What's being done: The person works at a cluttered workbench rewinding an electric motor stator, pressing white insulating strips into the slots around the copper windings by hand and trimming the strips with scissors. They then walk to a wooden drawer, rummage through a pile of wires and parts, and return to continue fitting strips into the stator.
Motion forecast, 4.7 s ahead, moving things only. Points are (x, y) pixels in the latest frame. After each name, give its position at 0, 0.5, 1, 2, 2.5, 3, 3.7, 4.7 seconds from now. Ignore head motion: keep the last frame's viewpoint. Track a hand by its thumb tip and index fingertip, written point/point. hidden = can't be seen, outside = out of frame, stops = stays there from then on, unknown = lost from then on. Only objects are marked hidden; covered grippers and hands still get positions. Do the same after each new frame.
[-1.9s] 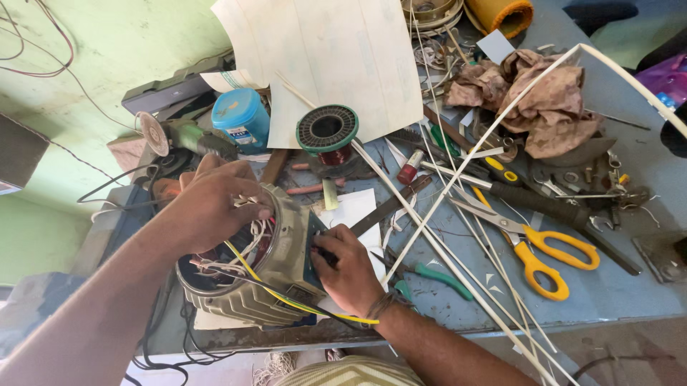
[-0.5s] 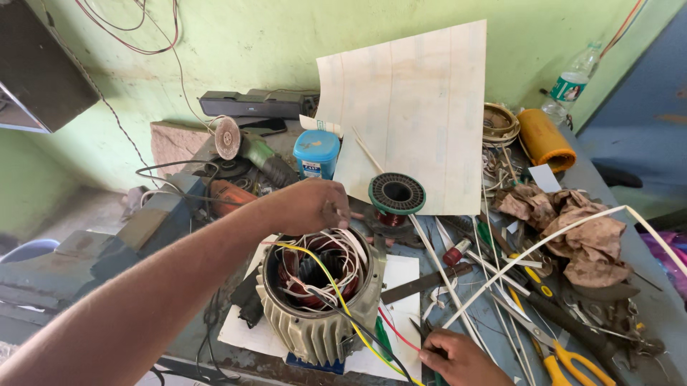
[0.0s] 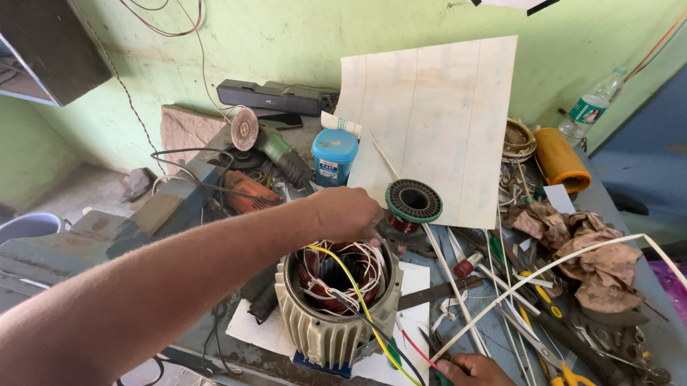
yellow lead wire: (361, 300) (363, 302) (370, 303) (369, 280) (369, 233) (334, 227) (336, 216) hidden
red lead wire: (414, 345) (395, 365) stops
left hand: (378, 246)/(369, 230) (357, 240)/(355, 229) (360, 232)/(355, 221) (331, 249)/(326, 246) (339, 230)/(340, 226) (315, 228)/(318, 226) (323, 216)/(324, 215) (336, 239)/(333, 234)
right hand: (435, 358)/(444, 379) (417, 355)/(414, 351) (403, 324)/(400, 315) (378, 304)/(387, 296) (389, 245)/(382, 233) (350, 230)/(344, 219) (324, 230)/(336, 218) (358, 227)/(350, 218)

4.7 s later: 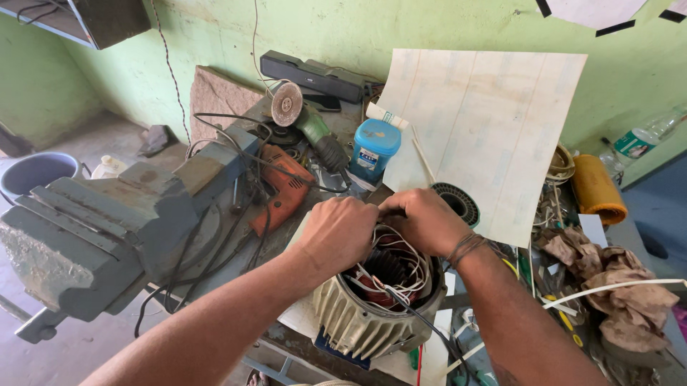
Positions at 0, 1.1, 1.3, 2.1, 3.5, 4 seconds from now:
yellow lead wire: hidden (389, 224) (389, 228) (416, 258) (403, 260) (397, 241)
left hand: (363, 232)/(360, 226) (357, 236)/(355, 226) (355, 241)/(360, 227) (389, 244)/(370, 245) (322, 217)/(324, 216) (360, 220)/(359, 216)
right hand: (386, 223)/(379, 213) (409, 239)/(402, 224) (409, 246)/(405, 233) (428, 275)/(424, 280) (430, 305)/(430, 302) (427, 272)/(422, 252)

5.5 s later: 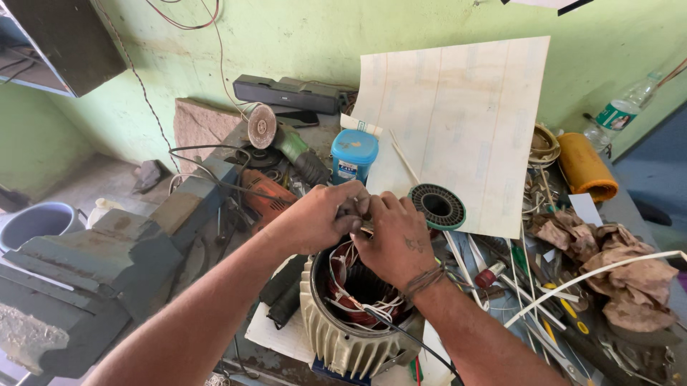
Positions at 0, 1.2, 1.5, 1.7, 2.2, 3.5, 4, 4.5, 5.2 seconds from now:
yellow lead wire: (365, 229) (383, 238) (387, 240) (397, 252) (388, 268) (382, 276) (378, 272) (377, 263) (410, 265)
long white insulating sleeve: (596, 272) (596, 272) (596, 272) (596, 272) (596, 272) (596, 272) (596, 272) (596, 272) (592, 249)
left hand: (355, 224)/(357, 208) (349, 247)/(359, 236) (343, 249)/(359, 238) (342, 249)/(357, 239) (328, 248)/(342, 236) (350, 230)/(327, 226) (347, 227)/(321, 224) (339, 225)/(319, 221) (335, 227)/(331, 228)
right hand: (358, 234)/(370, 215) (371, 241)/(381, 235) (403, 253)/(401, 243) (416, 275)/(410, 262) (413, 298)/(404, 284) (381, 299)/(378, 301) (376, 304)/(373, 303) (418, 299)/(414, 298) (435, 223)/(429, 208)

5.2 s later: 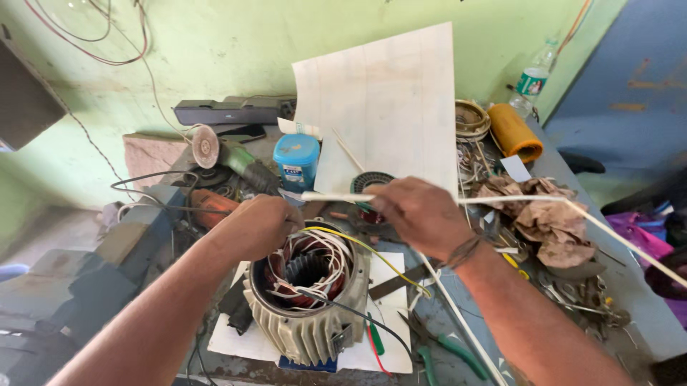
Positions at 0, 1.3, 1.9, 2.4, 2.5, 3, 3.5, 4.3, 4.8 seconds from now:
yellow lead wire: (370, 250) (341, 234) (355, 252) (357, 264) (356, 263) (351, 262) (349, 261) (362, 243) (362, 243)
long white insulating sleeve: (505, 198) (356, 239) (361, 258) outside outside outside outside (438, 244) (348, 179)
left hand: (293, 228)/(290, 229) (312, 243)/(318, 233) (347, 242)/(324, 237) (332, 246)/(296, 241) (331, 244)/(293, 239) (323, 238)/(284, 237) (319, 237)/(281, 236) (391, 257)/(411, 248) (252, 195)/(241, 188)
right hand: (380, 205)/(374, 193) (372, 247)/(374, 241) (368, 269)/(366, 256) (370, 293)/(367, 295) (368, 290)/(365, 294) (360, 292)/(359, 288) (353, 294)/(351, 291) (415, 269)/(416, 265) (528, 233)/(520, 223)

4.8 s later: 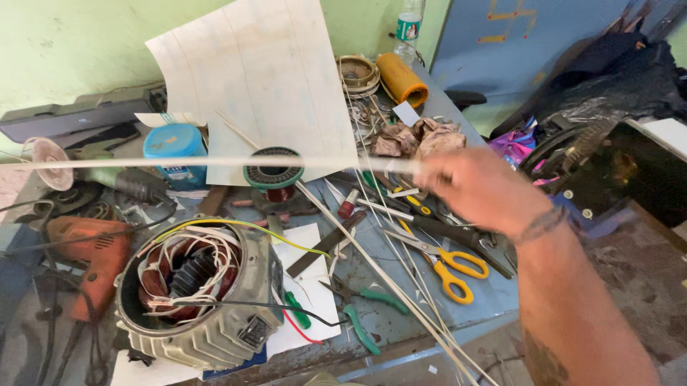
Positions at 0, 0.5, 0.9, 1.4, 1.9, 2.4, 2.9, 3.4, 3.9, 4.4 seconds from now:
yellow lead wire: (263, 229) (263, 229) (263, 229) (263, 229) (263, 229) (262, 217) (256, 237) (254, 239) (255, 227) (305, 203)
long white insulating sleeve: (236, 162) (371, 206) (381, 197) (382, 203) (374, 155) stops
short white sleeve piece: hidden hidden hidden hidden (391, 294) (438, 300) (478, 249) (473, 241) (475, 204) (417, 177)
yellow-handled scissors: (440, 255) (447, 258) (458, 316) (415, 336) (436, 251) (419, 257) stops
left hand: (128, 207)/(113, 202) (318, 288)/(323, 294) (344, 292)/(349, 297) (355, 293)/(362, 299) (392, 305)/(394, 294) (355, 251)/(354, 245) (375, 242)/(381, 234) (377, 239)/(382, 236) (348, 245)/(353, 206) (283, 217)/(283, 216)
right hand: (424, 172)/(415, 164) (471, 296)/(457, 259) (466, 351)/(449, 317) (447, 382)/(417, 344) (446, 269)/(447, 238) (402, 342)/(392, 361) (421, 240)/(408, 231) (423, 235)/(410, 226) (393, 220)/(386, 212) (347, 197)/(339, 193)

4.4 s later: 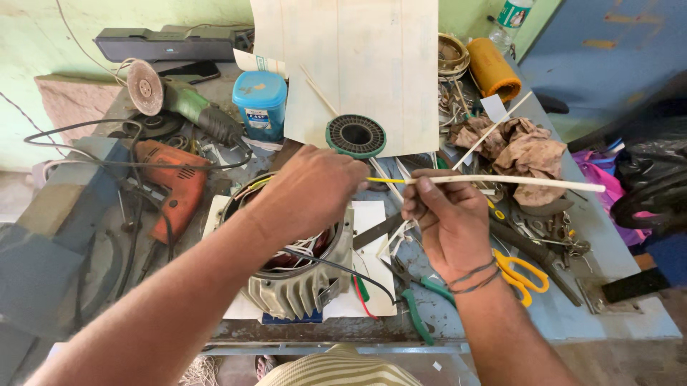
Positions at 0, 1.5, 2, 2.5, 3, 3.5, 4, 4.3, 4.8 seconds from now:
yellow lead wire: (381, 180) (457, 131) (449, 172) (398, 206) (350, 178) (327, 192) hidden hidden hidden
short white sleeve piece: (505, 179) (375, 151) (375, 181) (351, 168) (323, 115) (319, 152) (319, 174) (314, 183) (309, 197)
left hand: (357, 189)/(355, 188) (322, 171)/(319, 159) (331, 190)/(338, 184) (312, 162)/(317, 161) (299, 140)/(303, 127) (308, 140)/(312, 139) (334, 187)/(320, 166) (328, 197)/(314, 174) (322, 212)/(315, 197)
right hand: (422, 183)/(414, 178) (446, 131)/(428, 137) (495, 158)/(468, 168) (412, 222)/(413, 218) (345, 161)/(342, 166) (326, 205)/(337, 196) (361, 241)/(357, 235) (343, 257)/(338, 245) (340, 270)/(333, 266)

